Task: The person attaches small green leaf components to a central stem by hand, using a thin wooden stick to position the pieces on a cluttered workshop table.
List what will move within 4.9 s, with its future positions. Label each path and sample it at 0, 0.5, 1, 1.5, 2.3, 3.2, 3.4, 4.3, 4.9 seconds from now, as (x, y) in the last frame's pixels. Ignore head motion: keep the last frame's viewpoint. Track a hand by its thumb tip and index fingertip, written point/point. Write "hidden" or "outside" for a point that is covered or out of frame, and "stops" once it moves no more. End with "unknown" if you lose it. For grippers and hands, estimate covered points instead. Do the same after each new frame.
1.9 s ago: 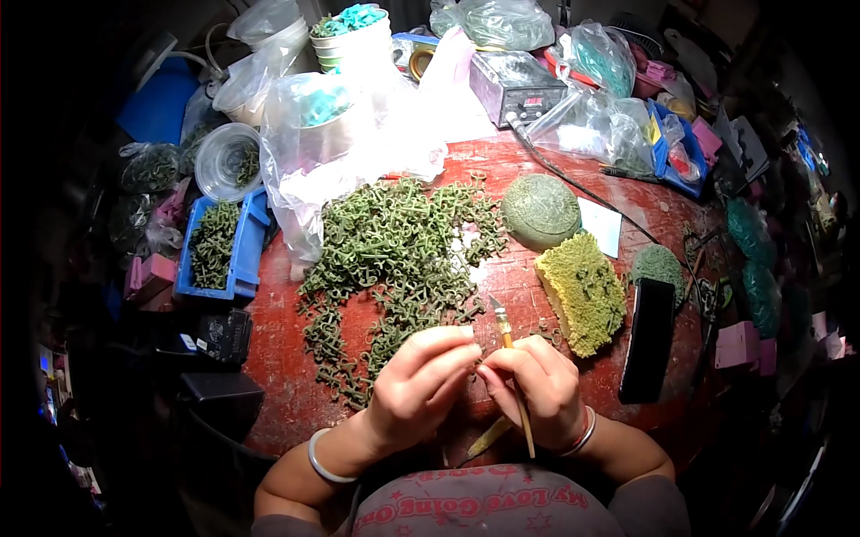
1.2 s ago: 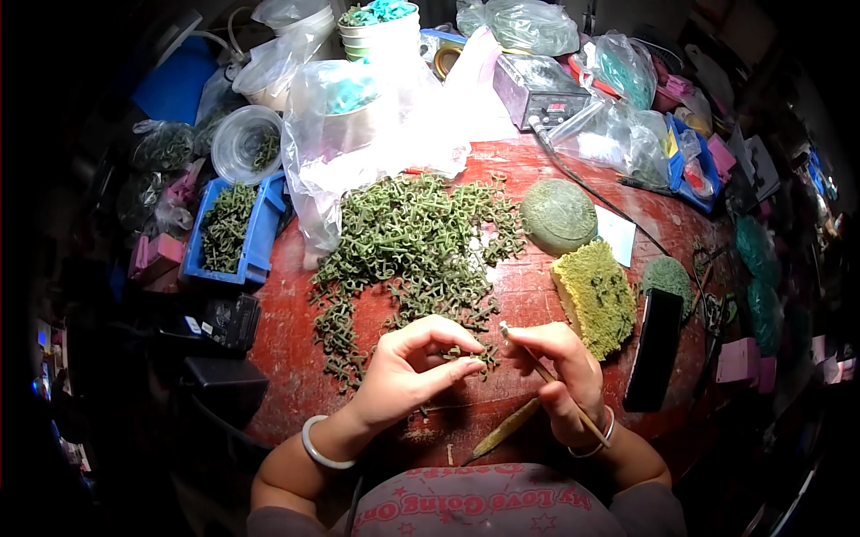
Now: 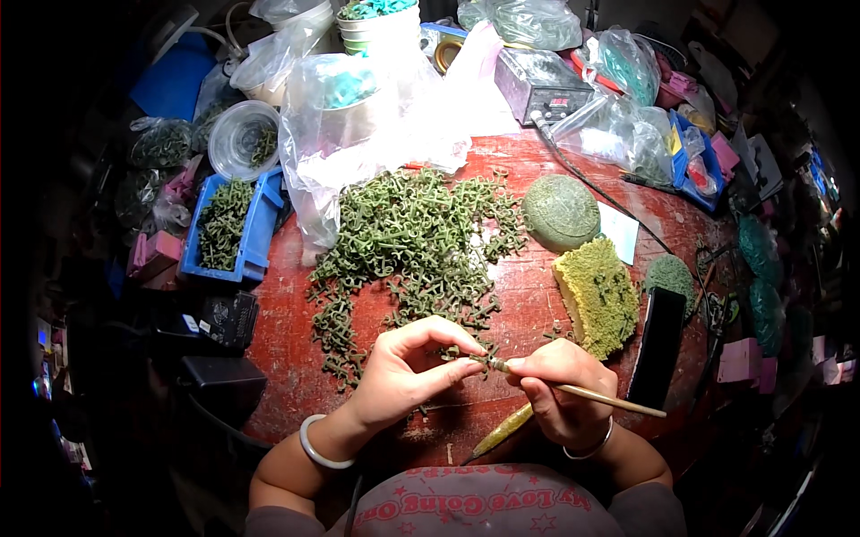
wooden-handled craft knife: (570, 388) (570, 386) (571, 386) (571, 386) (566, 398) (567, 366) (520, 360) (537, 364) (551, 349)
small green branched stem piece: hidden hidden hidden hidden hidden hidden (477, 339) (487, 350) (490, 364)
left hand: (471, 367)/(474, 352) (470, 368)/(473, 353) (472, 364)/(476, 350) (469, 366)/(475, 352) (470, 370)/(472, 354) (466, 356)/(462, 337) (454, 344)/(439, 353) (477, 372)/(479, 328) (478, 382)/(482, 357)
right hand: (520, 379)/(518, 362) (521, 377)/(519, 361) (520, 376)/(519, 361) (521, 375)/(519, 364) (518, 381)/(514, 368) (531, 341)/(528, 323) (512, 354)/(501, 335) (510, 374)/(517, 348) (512, 349)/(506, 330)

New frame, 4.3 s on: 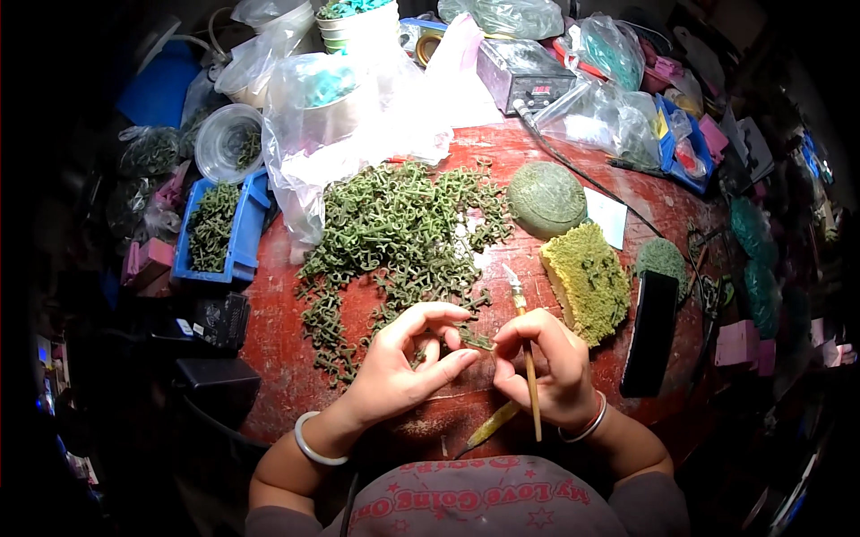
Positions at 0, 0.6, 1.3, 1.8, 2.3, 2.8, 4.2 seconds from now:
wooden-handled craft knife: (527, 352) (541, 336) (548, 338) (545, 344) (545, 350) (543, 351) (534, 351)
left hand: (467, 362)/(468, 318) (468, 372)/(471, 346) (469, 364)/(465, 339) (470, 369)/(464, 344) (468, 367)/(467, 342) (468, 362)/(470, 347) (459, 353)/(460, 339)
right hand: (501, 363)/(505, 336) (501, 337)/(494, 319) (505, 333)/(509, 318) (503, 340)/(513, 322) (500, 346)/(513, 331) (501, 351)/(513, 333) (500, 345)/(503, 327)

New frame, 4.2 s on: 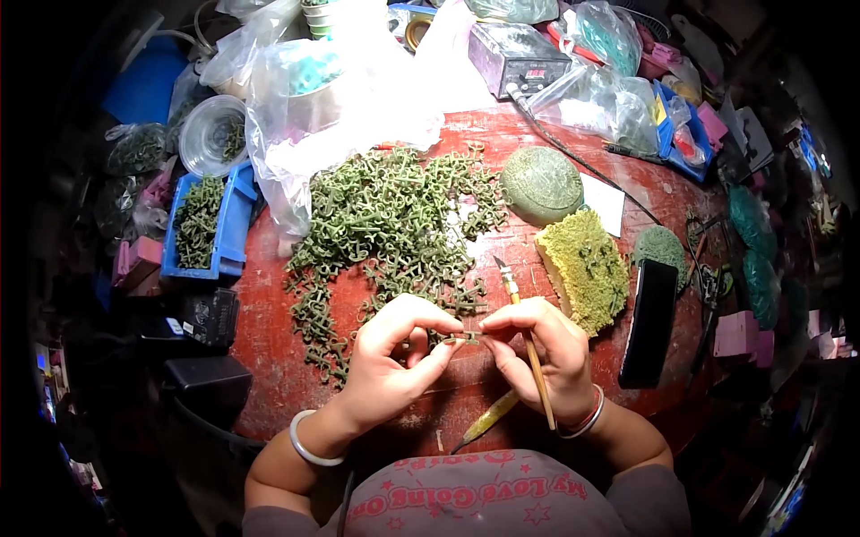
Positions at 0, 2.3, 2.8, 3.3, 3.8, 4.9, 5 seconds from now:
wooden-handled craft knife: (529, 344) (567, 366) stops
right hand: (494, 337)/(496, 319) (502, 360)/(502, 340) (500, 363)/(502, 346) stops

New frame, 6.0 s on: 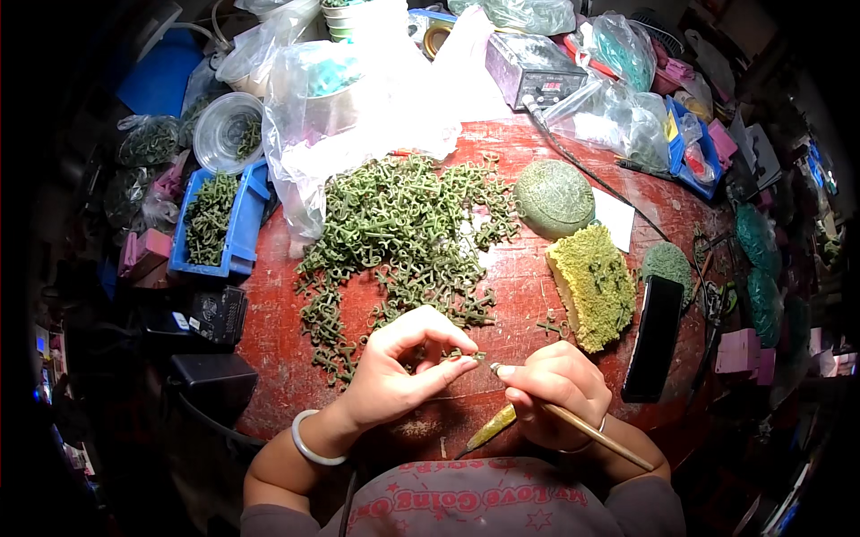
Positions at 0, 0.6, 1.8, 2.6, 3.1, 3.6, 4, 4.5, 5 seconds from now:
wooden-handled craft knife: (570, 418) (591, 382) (563, 331) (579, 350) (572, 378) (573, 361) (569, 337) (574, 353) (571, 344)
right hand: (503, 384)/(506, 366) (523, 367)/(522, 357) (534, 339)/(513, 335) (534, 352)/(525, 342) (515, 365)/(512, 353) (517, 361)/(511, 349) (528, 347)/(514, 343) (524, 354)/(513, 347) (532, 351)/(516, 342)

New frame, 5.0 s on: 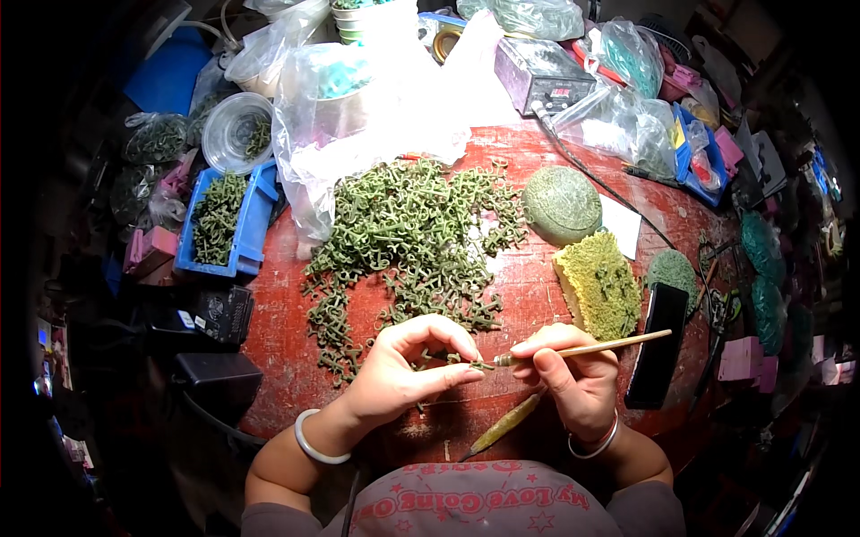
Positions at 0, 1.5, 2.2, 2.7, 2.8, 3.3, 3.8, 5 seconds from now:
wooden-handled craft knife: (576, 350) (570, 390) (572, 380) (576, 358) (574, 355) (600, 357) (535, 377) (578, 370)
small green branched stem piece: (465, 361) (463, 358) (462, 361) (463, 363) (463, 363) (462, 360) (477, 347) (462, 344)
left hand: (474, 373)/(469, 356) (467, 364)/(466, 353) (464, 361)/(465, 353) (464, 363)/(465, 354) (464, 363)/(465, 354) (464, 366)/(463, 352) (479, 382)/(484, 337) (467, 360)/(472, 339)
right hand: (538, 356)/(522, 347) (521, 375)/(515, 363) (520, 374)/(514, 364) (530, 359)/(517, 357) (529, 359)/(516, 356) (541, 351)/(529, 339) (504, 364)/(507, 352) (525, 362)/(520, 351)

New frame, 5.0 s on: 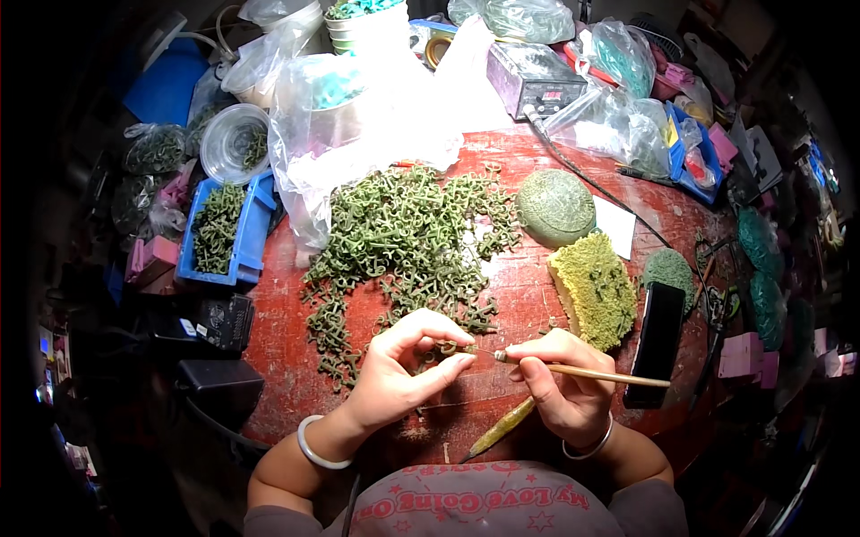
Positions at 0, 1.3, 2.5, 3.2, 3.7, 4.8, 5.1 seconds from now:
wooden-handled craft knife: (574, 371) (567, 373) (563, 367) (579, 372) (490, 407) (515, 353) (504, 348)
left hand: (464, 363)/(468, 342) (457, 358)/(466, 334) (458, 357)/(467, 339) (474, 371)/(482, 349) (397, 305)/(414, 301) (453, 352)/(441, 361) (453, 347)/(442, 344)
right hand: (521, 364)/(515, 353) (520, 372)/(510, 351) (522, 366)/(508, 350) (531, 362)/(521, 358) (470, 417)/(463, 393) (502, 341)/(501, 325) (494, 344)/(493, 326)

